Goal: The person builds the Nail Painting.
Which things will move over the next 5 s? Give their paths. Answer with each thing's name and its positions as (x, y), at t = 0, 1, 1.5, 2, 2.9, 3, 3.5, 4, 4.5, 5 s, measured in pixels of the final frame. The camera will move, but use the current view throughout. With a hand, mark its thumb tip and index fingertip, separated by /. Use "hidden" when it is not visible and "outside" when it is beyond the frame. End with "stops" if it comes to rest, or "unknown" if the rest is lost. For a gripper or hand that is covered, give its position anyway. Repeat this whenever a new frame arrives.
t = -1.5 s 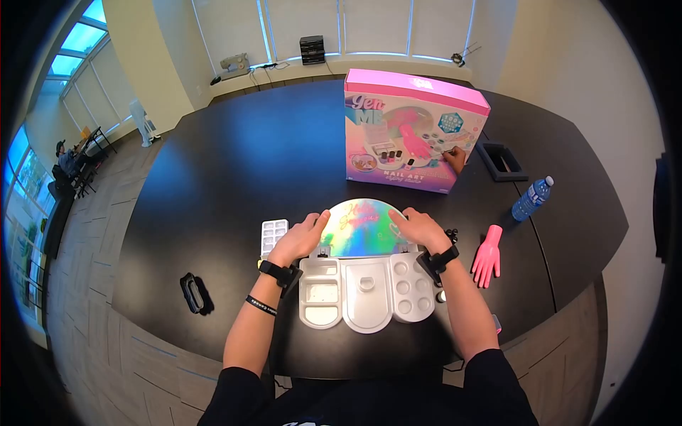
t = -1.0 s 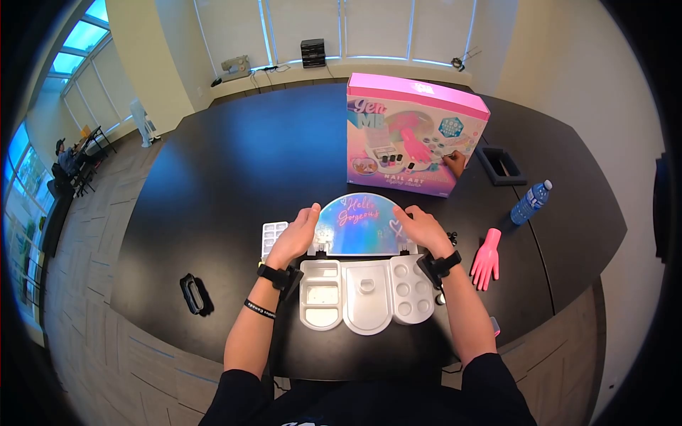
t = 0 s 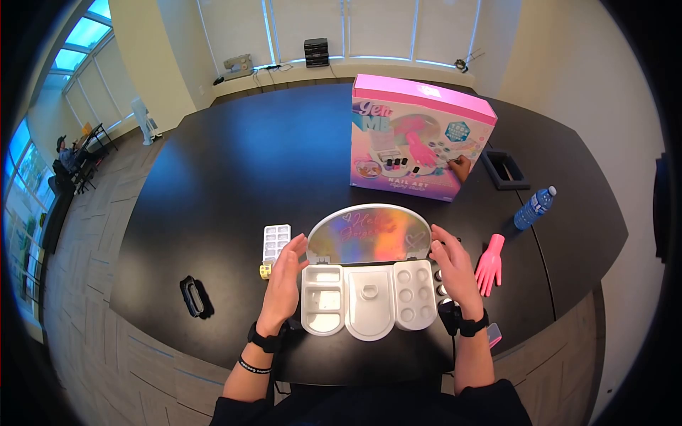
holographic semicircular backdrop panel: (369, 233) (369, 248) stops
left hand: (289, 247)/(302, 232) (298, 262)/(309, 247) (302, 266)/(309, 252) (305, 267)/(309, 252) (306, 271)/(308, 255) (307, 271)/(308, 254) (310, 274)/(309, 254) stops
right hand: (431, 241)/(433, 228) (427, 253)/(428, 243) (427, 254)/(427, 247) (426, 253)/(428, 244) (425, 256)/(428, 246) (423, 257)/(427, 247) (414, 268)/(428, 245) stops

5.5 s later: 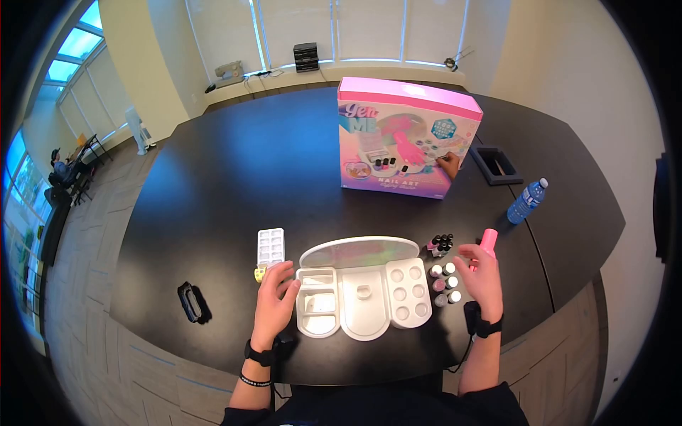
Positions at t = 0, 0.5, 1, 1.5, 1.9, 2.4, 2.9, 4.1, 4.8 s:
pink practice hand: (486, 247) (483, 258) (486, 257) (492, 267) (464, 293) (396, 312) (372, 306) (361, 304) (362, 302)
left hand: (297, 280)/(290, 261) (286, 291)/(290, 280) (283, 301)/(288, 289) (299, 318)/(304, 301) (322, 323)/(319, 301) (366, 345)/(364, 297) (369, 345)/(364, 291) (354, 333)/(352, 290) (353, 333)/(355, 291)
right hand: (454, 258)/(461, 244) (471, 274)/(494, 243) (470, 280)/(489, 244) (474, 286)/(497, 247) (444, 314)/(470, 262) (390, 339)/(402, 280) (368, 338)/(382, 279) (374, 315)/(372, 285) (376, 313)/(373, 286)

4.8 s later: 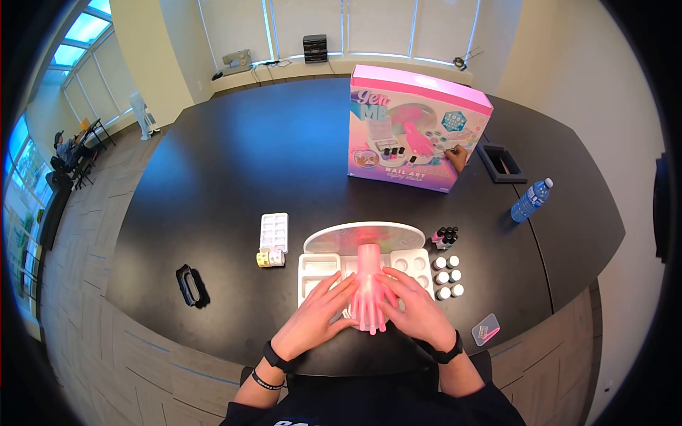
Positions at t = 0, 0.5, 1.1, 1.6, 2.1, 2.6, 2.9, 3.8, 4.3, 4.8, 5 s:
left hand: (356, 321)/(359, 278) (357, 318)/(360, 277) (355, 318)/(357, 276) (358, 319)/(356, 273) (363, 316)/(362, 270) (364, 309)/(361, 267) (364, 307)/(359, 265) (282, 246)/(275, 230) (290, 233)/(272, 210) (288, 239)/(269, 213) (285, 233)/(266, 202)
right hand: (379, 302)/(378, 274) (378, 302)/(379, 272) (374, 304)/(375, 273) (373, 304)/(376, 273) (371, 302)/(374, 270) (371, 301)/(372, 270) (371, 302)/(373, 269) (433, 277)/(439, 249) (453, 272)/(459, 248) stops

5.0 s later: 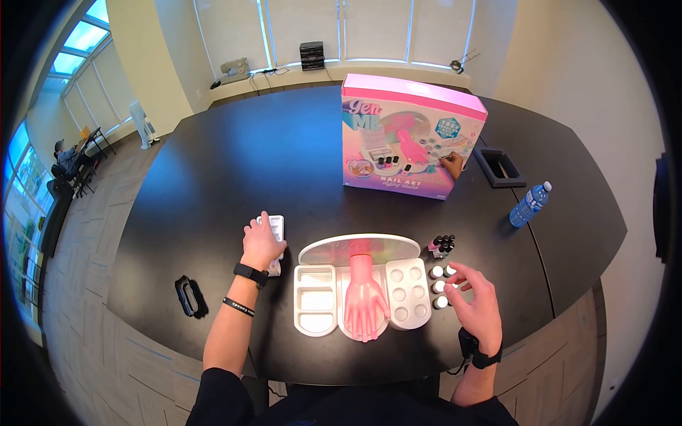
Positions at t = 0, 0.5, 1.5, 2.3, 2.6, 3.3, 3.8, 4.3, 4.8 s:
white compartment case of nails: (274, 231) (272, 221) (306, 259) (313, 265) stops
left hand: (282, 244)/(263, 213) (282, 236)/(255, 197) (324, 267)/(288, 236) (328, 271)/(298, 240) (328, 273)/(299, 242) (291, 273)/(260, 238) (258, 278)/(257, 247) (267, 279)/(273, 250) (269, 277)/(276, 253)

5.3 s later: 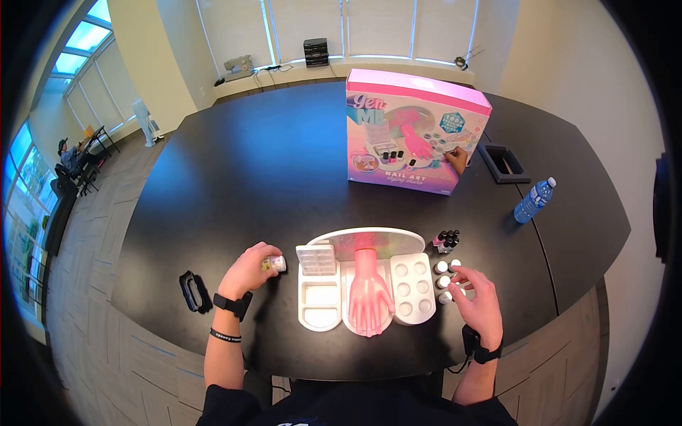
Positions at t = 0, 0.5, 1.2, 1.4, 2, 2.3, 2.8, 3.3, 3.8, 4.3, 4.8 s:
yellow and white patterned rolls: (273, 264) (275, 277) (319, 291) stops
left hand: (275, 272)/(278, 253) (278, 284)/(279, 264) (320, 299)/(323, 280) (321, 300)/(324, 282) (324, 302)/(327, 282) (324, 303)/(328, 282) (326, 306)/(329, 283) (319, 293)/(319, 284) (298, 292)/(313, 282) (305, 294)/(314, 286) (306, 294)/(314, 287)

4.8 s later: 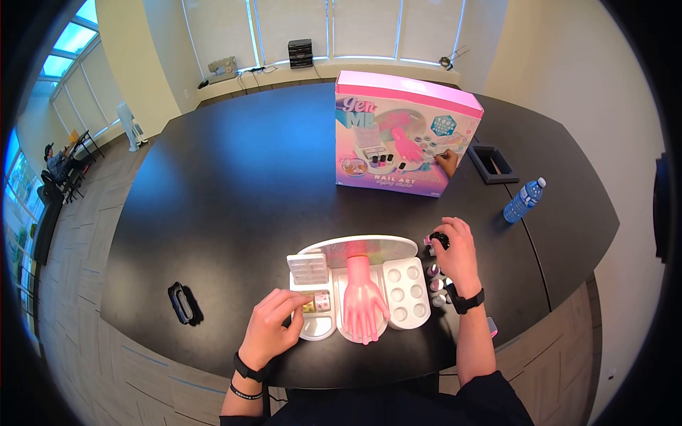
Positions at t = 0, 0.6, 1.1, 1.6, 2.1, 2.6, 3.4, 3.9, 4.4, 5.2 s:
pink nail polish bottle with black cap: (433, 241) (432, 256) (389, 302) (357, 317) (338, 320) (297, 321) stops
left hand: (299, 304)/(308, 297) (312, 309)/(323, 304) (336, 322)/(341, 310) (351, 333)/(348, 298) (339, 330)/(336, 303) (303, 325)/(300, 313) (300, 324)/(300, 317) (303, 323)/(299, 316) (304, 327)/(301, 313) (304, 328)/(299, 309)
right hand: (435, 240)/(437, 229) (437, 260)/(444, 249) (388, 306)/(393, 292) (359, 323)/(354, 307) (347, 328)/(343, 310) (391, 302)/(393, 285) (452, 240)/(452, 232) (446, 234)/(446, 229) (441, 232)/(442, 229) (442, 226)/(444, 222)

